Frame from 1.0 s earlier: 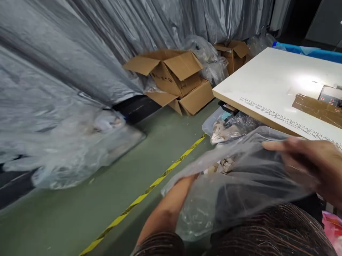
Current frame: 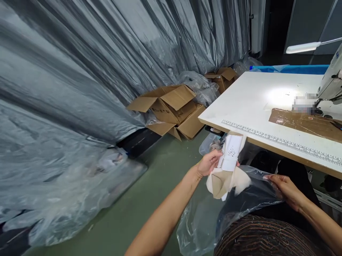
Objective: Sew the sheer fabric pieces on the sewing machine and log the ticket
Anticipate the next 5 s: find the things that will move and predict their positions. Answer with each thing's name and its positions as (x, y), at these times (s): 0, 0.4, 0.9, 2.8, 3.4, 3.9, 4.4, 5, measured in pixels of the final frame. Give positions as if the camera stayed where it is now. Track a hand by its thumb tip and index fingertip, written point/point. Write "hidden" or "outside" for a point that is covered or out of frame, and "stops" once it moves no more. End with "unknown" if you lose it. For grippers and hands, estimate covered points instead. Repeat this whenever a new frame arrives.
clear plastic bag: (224, 212) (226, 198) (234, 182) (224, 184) (280, 135) stops
rolled bundle of beige and white fabric pieces: (229, 167) (237, 147) (252, 117) (259, 95) stops
light blue paper ticket with QR codes: hidden hidden hidden (227, 172) (311, 206) (320, 139) (318, 141) (306, 139)
left hand: (224, 153)/(238, 159) (242, 139)/(241, 136) (251, 98)/(245, 97) (226, 174)/(227, 175) (258, 153)/(268, 153) (298, 152)/(306, 150) (298, 160)/(303, 149) (287, 124)/(282, 112)
right hand: (265, 176)/(266, 184) (262, 183)/(265, 192) (261, 181)/(260, 187) (253, 153)/(260, 159) (302, 192)/(289, 165) (300, 166)/(313, 141) (304, 177)/(306, 155) (311, 159)/(303, 158)

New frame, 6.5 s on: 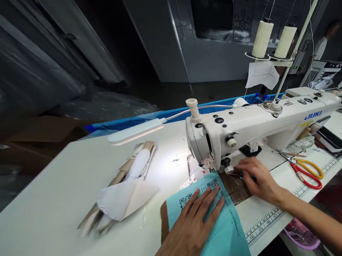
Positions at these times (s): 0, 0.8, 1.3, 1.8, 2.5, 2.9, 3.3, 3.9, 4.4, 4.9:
light blue paper ticket with QR codes: (211, 224) (200, 252) (202, 250) outside stops
black smartphone: (250, 149) (247, 146) (267, 167) (191, 241) (183, 222) (178, 219) (178, 221) (180, 218) stops
left hand: (223, 244)/(225, 197) outside/(224, 198) (237, 232)/(225, 201) (219, 249)/(230, 226) (151, 189)/(199, 179) (147, 186)/(194, 182) (150, 186)/(184, 185) (145, 190)/(191, 179) stops
right hand: (244, 172)/(234, 169) (242, 155)/(252, 142) (267, 173)/(263, 160) outside/(200, 219) (186, 244)/(196, 195) (220, 227)/(211, 221) (178, 190)/(164, 173) (196, 229)/(182, 219) (193, 242)/(180, 230) (199, 252)/(187, 237)

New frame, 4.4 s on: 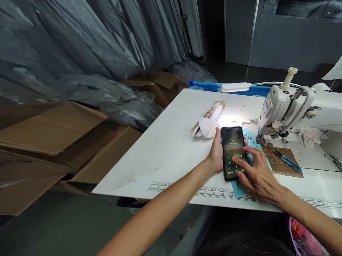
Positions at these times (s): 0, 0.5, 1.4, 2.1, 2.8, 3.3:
light blue paper ticket with QR codes: (248, 164) (248, 164) (248, 164) (248, 164) (248, 164) (242, 189)
black smartphone: (234, 153) (234, 152) (234, 154) (234, 154) (232, 152) (245, 154)
left hand: (217, 128)/(244, 137) (217, 127)/(245, 136) (218, 128)/(245, 136) (218, 128)/(242, 136) (210, 120)/(237, 129) (257, 218)/(253, 169)
right hand: (239, 170)/(233, 160) (242, 177)/(236, 165) (250, 177)/(243, 166) (243, 151)/(236, 138) (241, 152)/(244, 162) (252, 144)/(254, 156)

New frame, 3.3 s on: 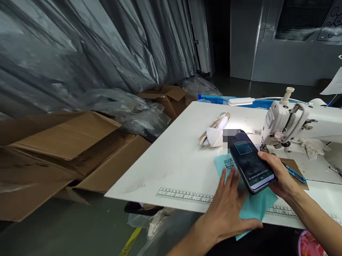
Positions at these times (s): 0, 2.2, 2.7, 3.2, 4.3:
light blue paper ticket with QR codes: (247, 196) hidden hidden hidden (255, 200)
black smartphone: (250, 161) (261, 215) (271, 202) (269, 212) (255, 181)
right hand: (257, 151)/(258, 163) (279, 204)/(276, 231) (283, 176)/(285, 200) (285, 185)/(282, 206) (282, 191)/(268, 182)

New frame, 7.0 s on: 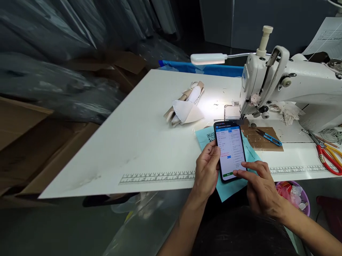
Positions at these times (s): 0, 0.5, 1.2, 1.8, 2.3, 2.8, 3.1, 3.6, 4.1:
right hand: (252, 183)/(236, 173) (250, 189)/(233, 180) (259, 191)/(245, 183) (268, 165)/(257, 156) (267, 165)/(257, 156) (258, 155)/(248, 146) (249, 152)/(236, 140) (243, 150)/(230, 137) (248, 146)/(241, 138)

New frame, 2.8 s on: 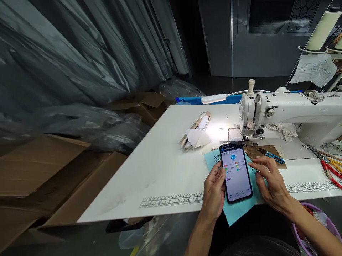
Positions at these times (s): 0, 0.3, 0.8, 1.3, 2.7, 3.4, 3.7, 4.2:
light blue paper ticket with QR codes: (234, 188) (234, 188) (234, 188) (234, 188) (236, 153) (229, 188) (236, 184) (232, 177)
black smartphone: (236, 172) (236, 172) (236, 173) (235, 173) (220, 191) (225, 185) (229, 156) (218, 145)
left hand: (227, 165)/(229, 159) (227, 165)/(228, 158) (226, 166)/(227, 157) (226, 166)/(227, 157) (236, 193)/(243, 188) (245, 190)/(241, 179) (230, 178)/(237, 176) (203, 129)/(219, 132)
right hand: (260, 172)/(248, 164) (251, 170)/(238, 160) (245, 168)/(233, 157) (250, 164)/(244, 157) (221, 166)/(236, 181) (229, 165)/(235, 178) (235, 147)/(234, 155) (223, 142)/(221, 148)

